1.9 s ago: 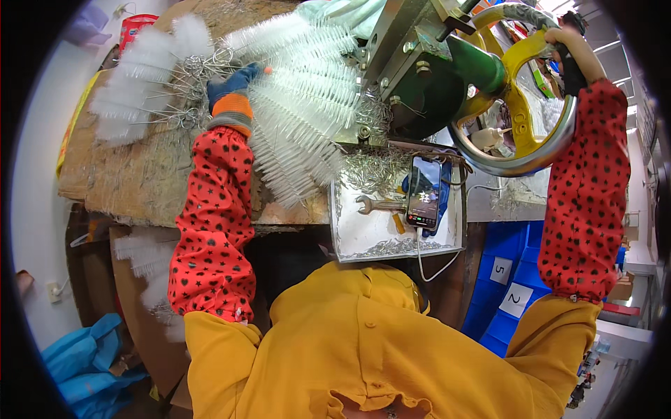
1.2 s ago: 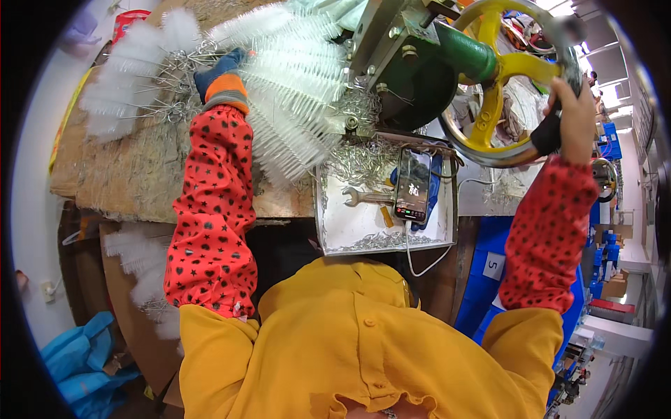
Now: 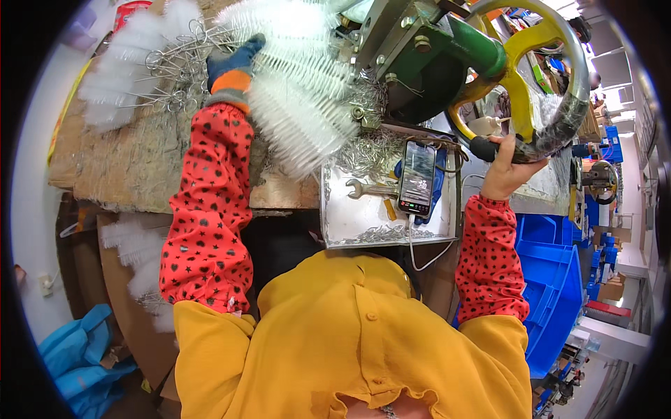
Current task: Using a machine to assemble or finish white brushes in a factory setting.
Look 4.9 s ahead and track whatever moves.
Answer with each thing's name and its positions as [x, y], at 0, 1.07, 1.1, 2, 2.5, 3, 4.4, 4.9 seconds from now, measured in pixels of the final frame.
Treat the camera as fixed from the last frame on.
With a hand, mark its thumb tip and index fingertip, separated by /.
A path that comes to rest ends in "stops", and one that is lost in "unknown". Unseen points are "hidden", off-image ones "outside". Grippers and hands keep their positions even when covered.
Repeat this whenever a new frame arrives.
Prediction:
large bunch of white brushes: [294, 71] [302, 62] [301, 62] [293, 70] [276, 62] [283, 64] [281, 61] [288, 62]
left hand: [257, 38]/[232, 43] [266, 25]/[227, 39] [267, 26]/[226, 40] [263, 35]/[255, 48] [222, 46]/[215, 57] [224, 43]/[199, 60] [231, 84]/[224, 78] [233, 82]/[225, 74]
right hand: [510, 135]/[534, 137] [561, 95]/[564, 97] [565, 87]/[566, 91] [551, 105]/[555, 107] [521, 130]/[545, 135] [557, 33]/[560, 45] [566, 62]/[563, 68] [570, 60]/[571, 73]

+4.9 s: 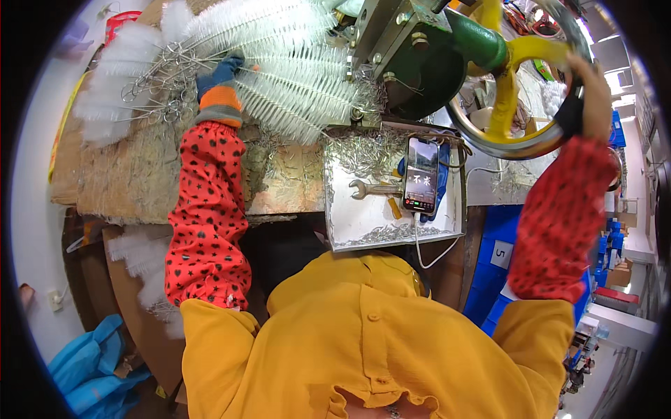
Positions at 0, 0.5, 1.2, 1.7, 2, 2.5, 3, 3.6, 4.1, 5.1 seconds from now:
large bunch of white brushes: [283, 63] [274, 48] [276, 47] [283, 34] [285, 36] [280, 34] [254, 31] [274, 37] [171, 128] [155, 222]
single white wire brush: hidden hidden hidden hidden hidden hidden hidden hidden [291, 70] [322, 69]
left hand: [229, 87]/[220, 79] [227, 82]/[218, 73] [232, 63]/[226, 62] [239, 52]/[236, 58] [247, 53]/[241, 60] [243, 47]/[231, 49] [265, 90]/[279, 84] [263, 99]/[260, 94] [129, 164]/[121, 137] [131, 245]/[136, 237]
right hand: [571, 49]/[573, 63] [562, 86]/[565, 89] [539, 118]/[562, 125] [565, 69]/[567, 72] [566, 32]/[568, 44] [541, 121]/[559, 120] [194, 60]/[178, 53] [199, 100]/[204, 93] [163, 198]/[117, 160] [280, 118]/[269, 113]

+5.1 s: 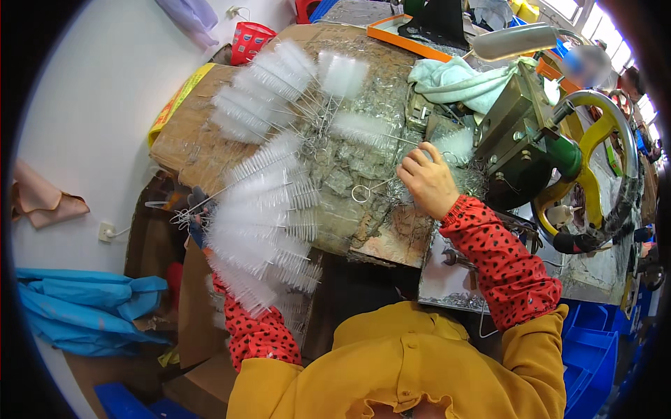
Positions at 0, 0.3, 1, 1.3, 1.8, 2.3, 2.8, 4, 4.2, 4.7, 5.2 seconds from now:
large bunch of white brushes: [260, 220] [263, 228] [296, 230] [313, 231] [345, 233] [263, 213] [143, 314] [244, 327] stops
single white wire brush: [451, 148] [448, 143] [448, 143] [448, 143] [448, 143] [448, 143] [448, 143] [448, 143] [448, 143] [449, 134] [405, 81]
single white wire brush: [362, 129] [362, 129] [362, 129] [362, 129] [362, 129] [362, 129] [362, 129] [362, 129] [362, 129] [362, 129] [362, 81]
left hand: [229, 228]/[236, 224] [242, 191]/[247, 185] [419, 131]/[421, 124] [401, 129]/[404, 122] [369, 167]/[372, 145] [176, 164]/[172, 149] [190, 291]/[189, 290] [313, 287]/[307, 272] [382, 198]/[384, 176] [396, 132]/[406, 113] [325, 99]/[327, 91]
right hand: [411, 176]/[403, 170] [355, 208]/[340, 161] [336, 129]/[341, 117] [316, 131]/[318, 108] [311, 126]/[315, 78] [427, 127]/[408, 87] [379, 240]/[366, 230] [401, 125]/[385, 100] [456, 147]/[448, 120] [612, 204]/[616, 197] [627, 130]/[626, 123]

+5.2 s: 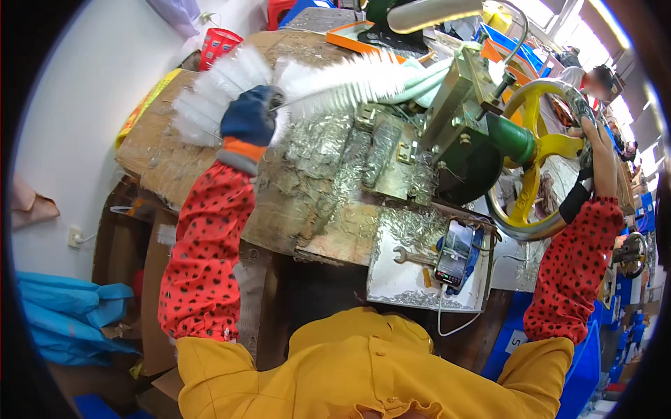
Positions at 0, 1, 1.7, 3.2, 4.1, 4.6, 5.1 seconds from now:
fanned bunch of white brushes: [215, 96] [215, 96] [215, 96] [206, 120] [185, 157] [233, 196] [253, 203]
single white wire brush: [346, 84] [254, 202] hidden hidden hidden hidden hidden
small bunch of white brushes: [293, 79] [293, 79] [293, 79] [279, 78] [281, 82] [287, 82] [294, 82]
left hand: [269, 105]/[272, 98] [234, 292]/[246, 281] [213, 308]/[215, 306] [254, 160]/[259, 151] [171, 122]/[176, 115] [257, 141]/[265, 121] [256, 143]/[249, 111]
right hand: [590, 117]/[589, 112] [271, 178]/[276, 182] [267, 125]/[293, 106] [302, 113]/[306, 114] [303, 108]/[321, 81] [174, 103]/[186, 56] [197, 126]/[208, 113]

